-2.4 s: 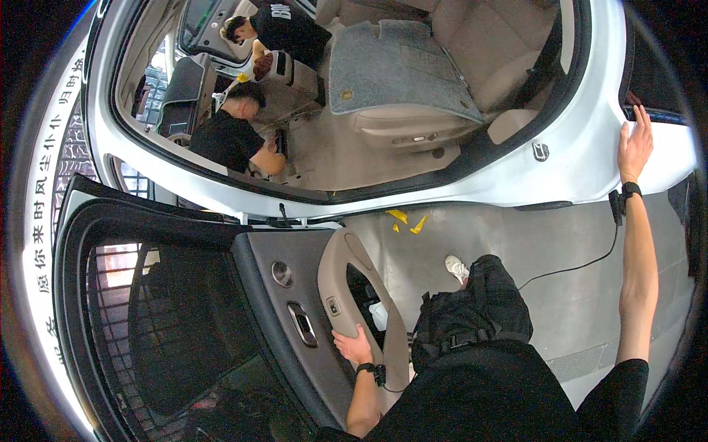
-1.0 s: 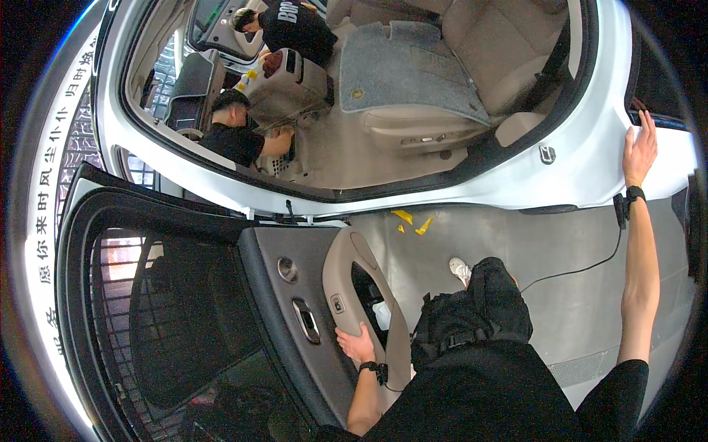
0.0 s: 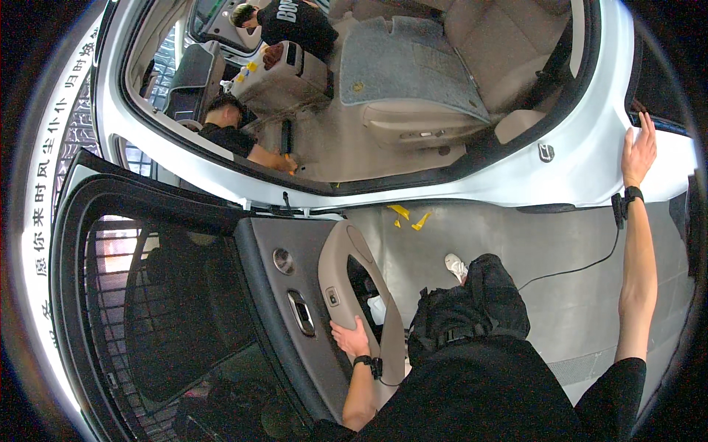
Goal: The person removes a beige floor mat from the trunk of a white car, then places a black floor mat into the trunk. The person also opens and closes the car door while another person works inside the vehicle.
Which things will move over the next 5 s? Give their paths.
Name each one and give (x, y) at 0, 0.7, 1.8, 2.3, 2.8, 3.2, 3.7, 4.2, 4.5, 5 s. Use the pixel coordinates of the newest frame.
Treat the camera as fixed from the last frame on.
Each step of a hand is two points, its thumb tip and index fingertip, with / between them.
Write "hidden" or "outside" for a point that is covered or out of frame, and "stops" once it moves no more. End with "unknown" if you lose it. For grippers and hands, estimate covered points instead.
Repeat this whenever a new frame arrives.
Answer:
left hand: (358, 318)/(330, 323) (357, 317)/(330, 322) (361, 309)/(331, 313) (353, 283)/(320, 281) stops
right hand: (631, 127)/(642, 113) (631, 126)/(642, 113) (632, 128)/(640, 114) (631, 132)/(642, 117) outside outside (493, 221)/(484, 202) (542, 154)/(545, 140) (536, 148)/(541, 137) (539, 146)/(544, 141)

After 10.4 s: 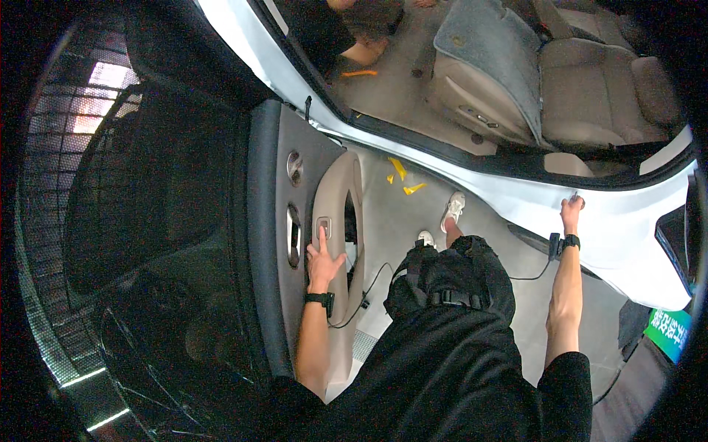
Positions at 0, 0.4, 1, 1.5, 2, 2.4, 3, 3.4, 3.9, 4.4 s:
left hand: (344, 257)/(319, 227) (345, 260)/(320, 229) (343, 259)/(320, 227) (344, 259)/(321, 226) (327, 235)/(315, 224) (330, 229)/(320, 215) (328, 234)/(322, 224) stops

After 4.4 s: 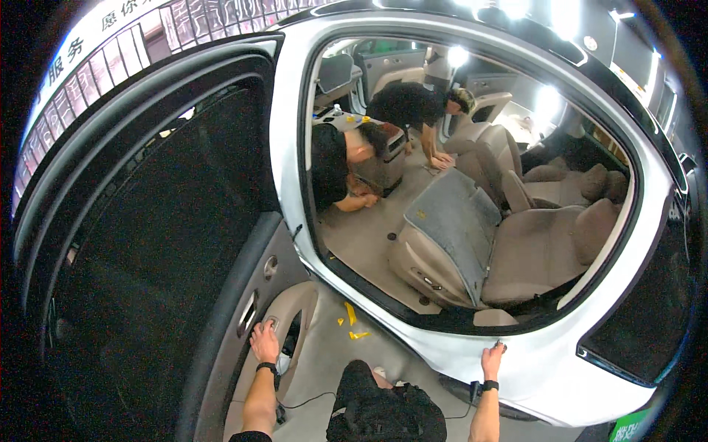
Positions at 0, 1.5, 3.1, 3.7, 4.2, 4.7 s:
left hand: (271, 331)/(269, 324) (275, 309)/(269, 299) (284, 314)/(276, 307) (276, 314)/(271, 309) (274, 314)/(270, 310) (271, 308)/(268, 306)

